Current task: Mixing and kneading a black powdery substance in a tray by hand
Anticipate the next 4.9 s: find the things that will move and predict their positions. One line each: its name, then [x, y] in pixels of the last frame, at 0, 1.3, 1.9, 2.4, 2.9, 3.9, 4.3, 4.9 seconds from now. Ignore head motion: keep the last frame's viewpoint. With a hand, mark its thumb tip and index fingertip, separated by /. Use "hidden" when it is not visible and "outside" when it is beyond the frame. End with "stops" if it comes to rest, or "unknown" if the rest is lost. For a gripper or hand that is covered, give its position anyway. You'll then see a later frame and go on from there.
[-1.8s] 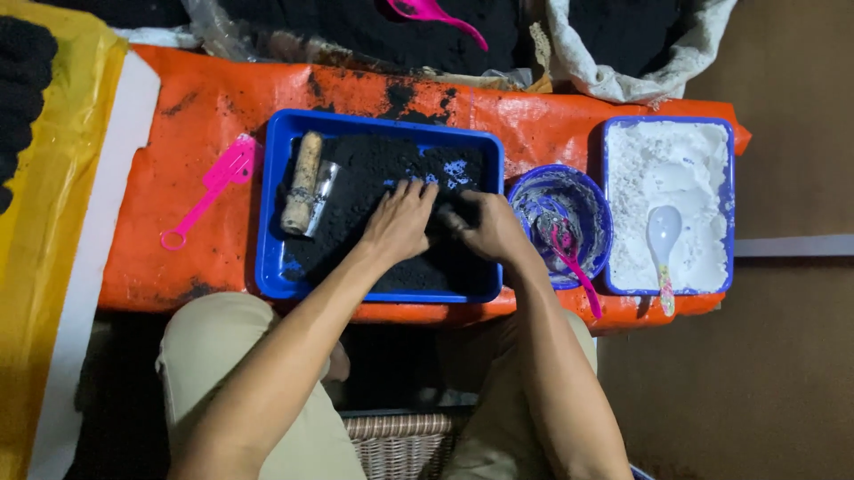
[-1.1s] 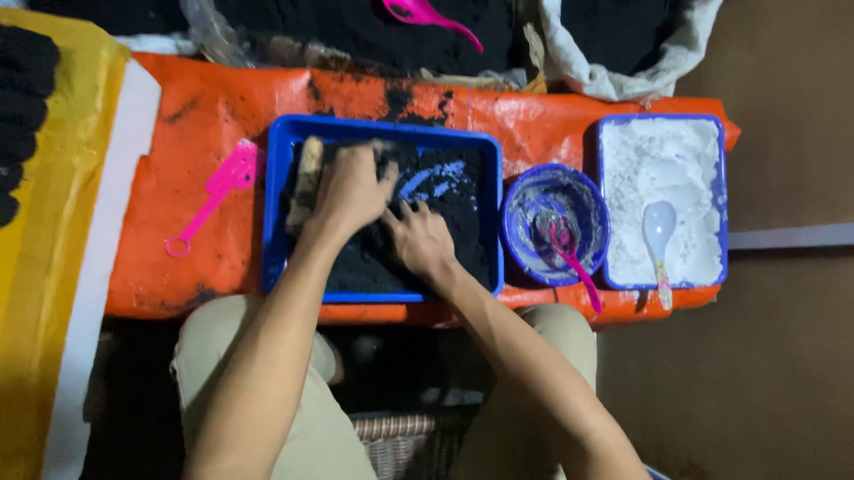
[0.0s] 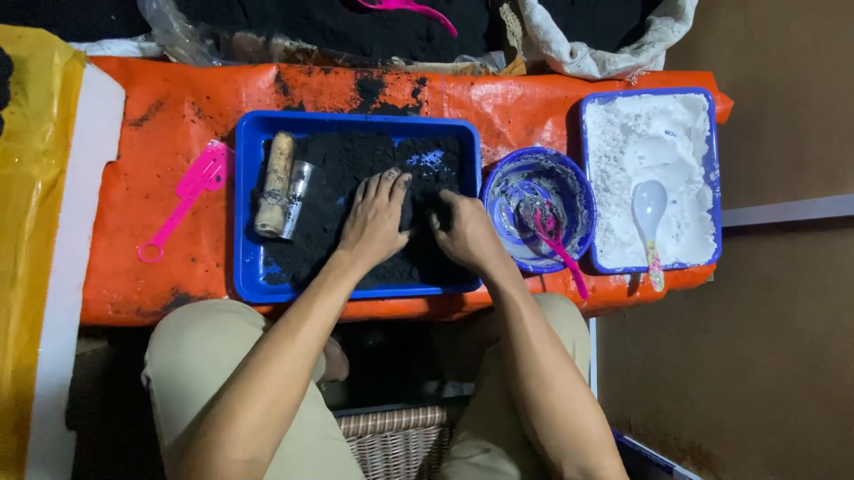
left hand: [408, 231]/[408, 176] [387, 223]/[377, 178] [348, 228]/[346, 204] [328, 205]/[328, 190] [346, 223]/[341, 193] [364, 196]/[356, 181] [415, 238]/[416, 189] [410, 192]/[411, 185]
right hand: [432, 218]/[433, 212] [432, 196]/[434, 195] [383, 217]/[376, 195] [355, 224]/[358, 182] [390, 252]/[423, 192] [403, 245]/[407, 182] [435, 222]/[433, 208] [431, 210]/[433, 209]

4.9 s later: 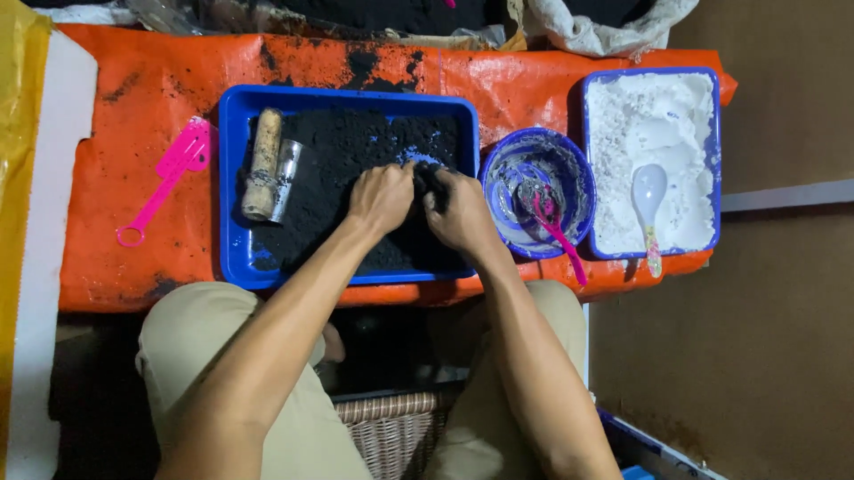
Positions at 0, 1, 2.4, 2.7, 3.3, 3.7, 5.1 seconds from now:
left hand: [406, 176]/[406, 169] [405, 208]/[395, 167] [324, 113]/[326, 123] [334, 126]/[335, 124] [343, 154]/[339, 145] [347, 189]/[350, 168] [348, 156]/[354, 146]
right hand: [429, 195]/[431, 194] [435, 183]/[435, 181] [387, 217]/[374, 190] [366, 216]/[373, 170] [384, 235]/[396, 173] [378, 221]/[396, 157] [394, 236]/[408, 168]

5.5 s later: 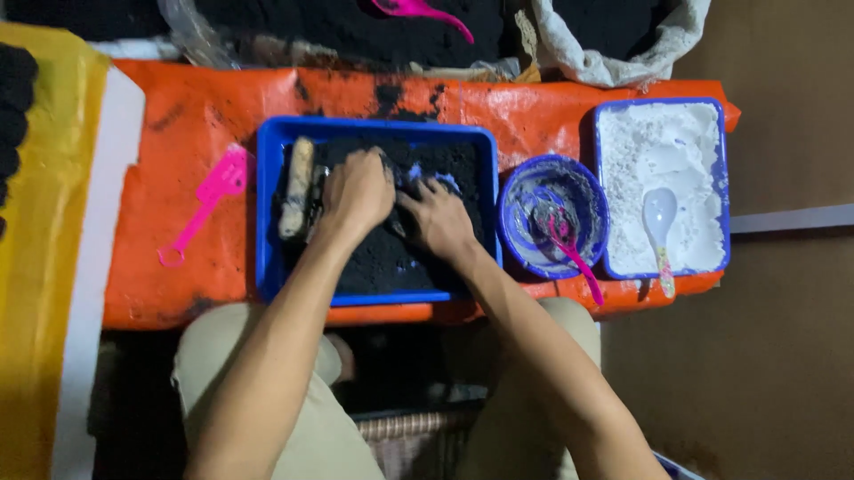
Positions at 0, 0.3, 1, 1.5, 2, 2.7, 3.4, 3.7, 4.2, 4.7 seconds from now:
left hand: [383, 170]/[379, 168] [384, 182]/[380, 176] [409, 231]/[416, 187] [433, 240]/[432, 182] [427, 211]/[425, 207] [414, 198]/[412, 200] [405, 204]/[407, 206] [414, 188]/[400, 208] [420, 197]/[407, 205] [391, 195]/[398, 163]
right hand: [399, 224]/[395, 200] [415, 207]/[407, 200] [429, 228]/[433, 204] [440, 237]/[441, 213] [457, 231]/[459, 213] [461, 222]/[449, 209] [467, 209]/[461, 199] [445, 186]/[448, 201] [453, 184]/[457, 206] [402, 243]/[423, 195]

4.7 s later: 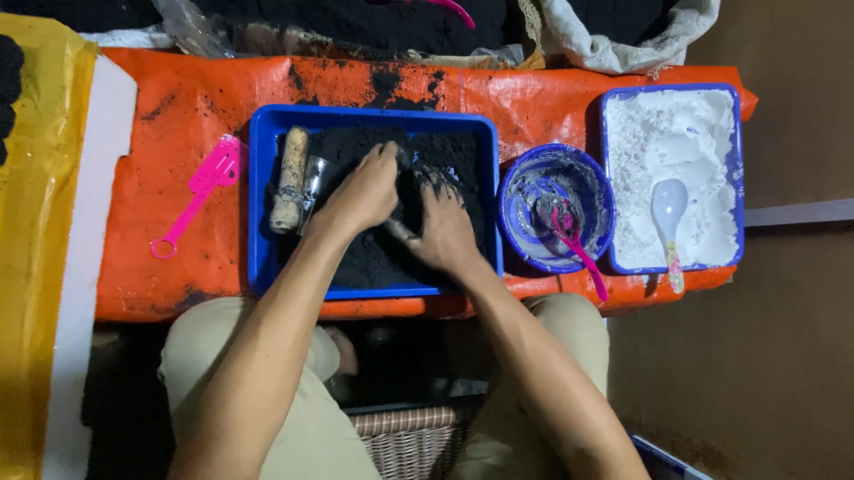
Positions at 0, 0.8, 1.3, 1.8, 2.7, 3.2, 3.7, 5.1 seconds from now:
left hand: [386, 184]/[393, 151] [415, 174]/[406, 190] [456, 242]/[453, 193] [436, 197]/[438, 200] [371, 132]/[374, 141] [378, 149]/[378, 134] [378, 163]/[377, 145] [367, 160]/[361, 141]
right hand: [397, 234]/[420, 184] [442, 236]/[449, 204] [476, 191]/[473, 185] [459, 199]/[460, 195] [378, 225]/[380, 176] [407, 225]/[414, 182] [413, 210]/[403, 181] [393, 230]/[400, 171]

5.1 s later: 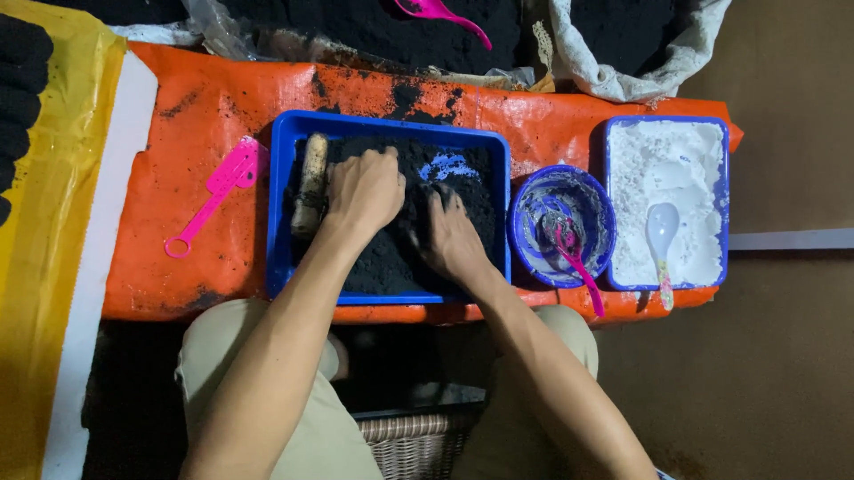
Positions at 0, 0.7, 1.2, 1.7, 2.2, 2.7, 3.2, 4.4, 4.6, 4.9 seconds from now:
right hand: [412, 241]/[423, 186] [442, 216]/[436, 188] [444, 213]/[442, 191] [391, 202]/[438, 180] [404, 197]/[458, 175] [391, 201]/[419, 164] [416, 213]/[421, 201] [414, 208]/[409, 179] [418, 215]/[417, 177] [451, 289]/[449, 210]

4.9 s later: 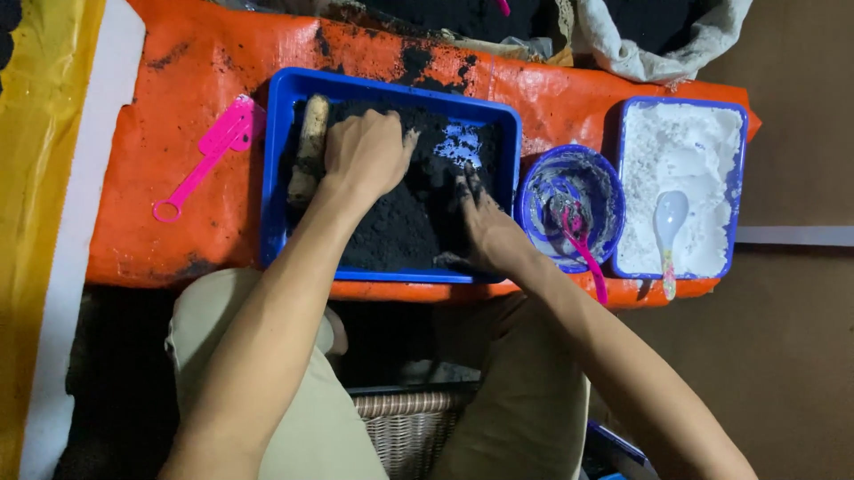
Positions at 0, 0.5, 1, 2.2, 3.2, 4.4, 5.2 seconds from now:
left hand: [408, 135]/[391, 132] [412, 136]/[391, 126] [403, 130]/[385, 124] [407, 126]/[389, 123] [409, 122]/[383, 131] [402, 109]/[378, 117] [407, 131]/[388, 127]
right hand: [457, 268]/[459, 184] [448, 190]/[441, 162] [416, 216]/[443, 162] [403, 228]/[412, 154] [404, 240]/[393, 209] [416, 210]/[420, 181] [420, 214]/[471, 164]

